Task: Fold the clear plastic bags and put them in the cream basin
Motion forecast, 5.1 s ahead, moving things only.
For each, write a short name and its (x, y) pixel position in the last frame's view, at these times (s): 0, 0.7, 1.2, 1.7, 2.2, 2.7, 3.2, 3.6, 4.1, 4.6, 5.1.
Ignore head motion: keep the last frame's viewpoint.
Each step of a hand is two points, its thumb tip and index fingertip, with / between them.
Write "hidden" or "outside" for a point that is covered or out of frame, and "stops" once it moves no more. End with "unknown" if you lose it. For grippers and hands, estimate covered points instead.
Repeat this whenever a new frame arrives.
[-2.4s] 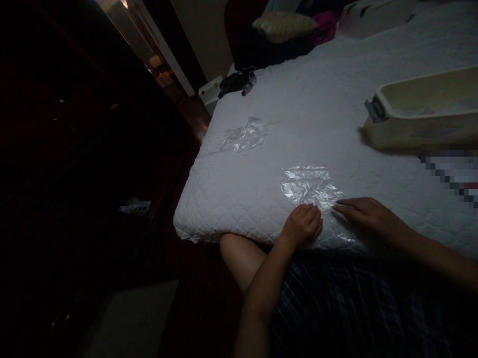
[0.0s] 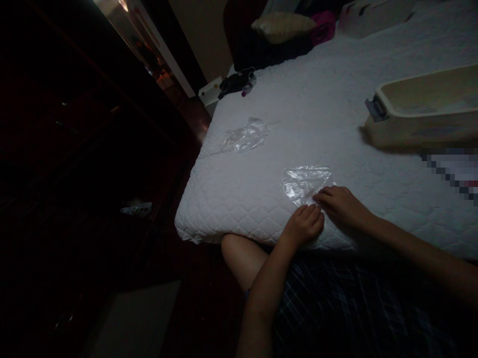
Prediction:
left hand: (320, 221)/(323, 217) (321, 221)/(320, 214) (324, 223)/(324, 213) (323, 224)/(325, 215) (323, 225)/(326, 215) (322, 223)/(322, 212) (297, 211)/(298, 204) (302, 214)/(301, 206) (304, 213)/(303, 206) (279, 183)/(279, 182) (281, 179)/(281, 179)
right hand: (322, 203)/(313, 200) (352, 199)/(345, 195) (348, 206)/(340, 201) (334, 197)/(332, 193) (332, 196)/(325, 193) (328, 200)/(320, 198) (341, 214)/(331, 209) (342, 210)/(333, 206) (347, 196)/(339, 189) (330, 166)/(328, 162) (324, 168)/(323, 168)

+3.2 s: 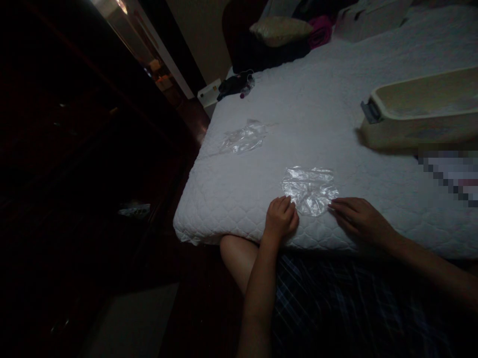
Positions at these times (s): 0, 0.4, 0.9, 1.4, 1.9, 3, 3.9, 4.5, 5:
left hand: (295, 212)/(295, 205) (299, 215)/(298, 207) (301, 214)/(300, 207) (276, 184)/(277, 183) (278, 180)/(279, 180) (281, 179)/(280, 179) (279, 181)/(280, 179) (276, 184)/(282, 182) (289, 192)/(289, 186)
right hand: (337, 215)/(327, 209) (339, 211)/(330, 206) (343, 197)/(335, 190) (327, 167)/(325, 163) (321, 169)/(320, 169) (320, 171)/(319, 169) (322, 171)/(321, 171) (324, 171)/(321, 172) (328, 173)/(320, 175)

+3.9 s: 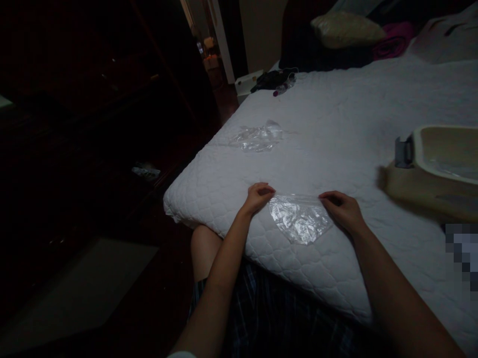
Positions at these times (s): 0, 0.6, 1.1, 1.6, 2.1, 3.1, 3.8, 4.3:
left hand: (273, 193)/(274, 191) (269, 195)/(275, 195) (276, 208)/(279, 203) (269, 203)/(273, 205) (274, 211)/(274, 207) (275, 213)/(275, 207) (273, 212)/(274, 208) (271, 208)/(273, 206)
right hand: (321, 199)/(320, 199) (323, 201)/(320, 199) (327, 204)/(318, 203) (327, 205)/(318, 204) (329, 197)/(325, 193) (318, 206)/(314, 198) (316, 206)/(320, 208) (312, 207)/(320, 207)

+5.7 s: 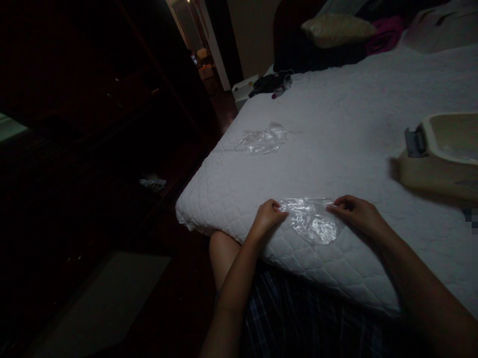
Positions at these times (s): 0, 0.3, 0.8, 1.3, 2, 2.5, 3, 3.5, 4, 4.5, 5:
left hand: (287, 214)/(280, 208) (288, 215)/(282, 207) (287, 215)/(285, 211) (287, 214)/(288, 212) (286, 215)/(291, 214) (283, 215)/(291, 211) (284, 213)/(290, 210) (281, 215)/(280, 212) (279, 219)/(282, 209) (294, 232)/(297, 217) (294, 233)/(298, 217)
right hand: (327, 208)/(334, 207) (328, 210)/(333, 206) (326, 211)/(332, 212) (328, 211)/(336, 213) (338, 217)/(332, 198) (316, 240)/(310, 221) (315, 243)/(310, 224) (316, 242)/(310, 225) (315, 242)/(310, 225) (326, 235)/(318, 219) (293, 236)/(288, 211)

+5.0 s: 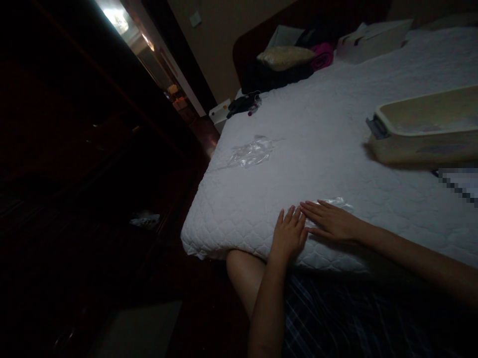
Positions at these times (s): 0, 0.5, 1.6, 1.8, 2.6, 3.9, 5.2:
left hand: (308, 229)/(306, 214) (306, 228)/(306, 215) (300, 221)/(299, 213) (302, 219)/(292, 205) (302, 218)/(289, 202) (308, 218)/(300, 205) (307, 221)/(308, 218)
right hand: (308, 233)/(296, 210) (343, 221)/(330, 201) (334, 213)/(330, 196) (336, 212)/(331, 195) (338, 213)/(332, 201) (338, 210)/(341, 212) (346, 209)/(343, 210)

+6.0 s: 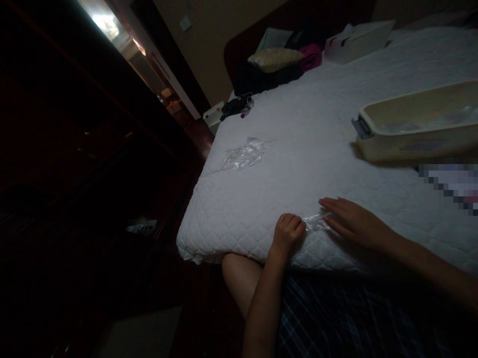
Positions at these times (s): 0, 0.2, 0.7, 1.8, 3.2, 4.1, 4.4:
clear plastic bag: (316, 222) (321, 220) (321, 221) (320, 224) (307, 212) (315, 226) (315, 225)
left hand: (304, 225)/(308, 229) (304, 226)/(309, 228) (305, 239)/(307, 223) (314, 245)/(309, 225) (309, 239)/(301, 223) (304, 227)/(306, 221) (305, 226)/(307, 220)
right hand: (326, 221)/(317, 207) (314, 244)/(307, 222) (314, 250)/(310, 223) (334, 246)/(326, 223) (320, 218)/(309, 211) (323, 222)/(311, 217) (321, 225)/(311, 219)

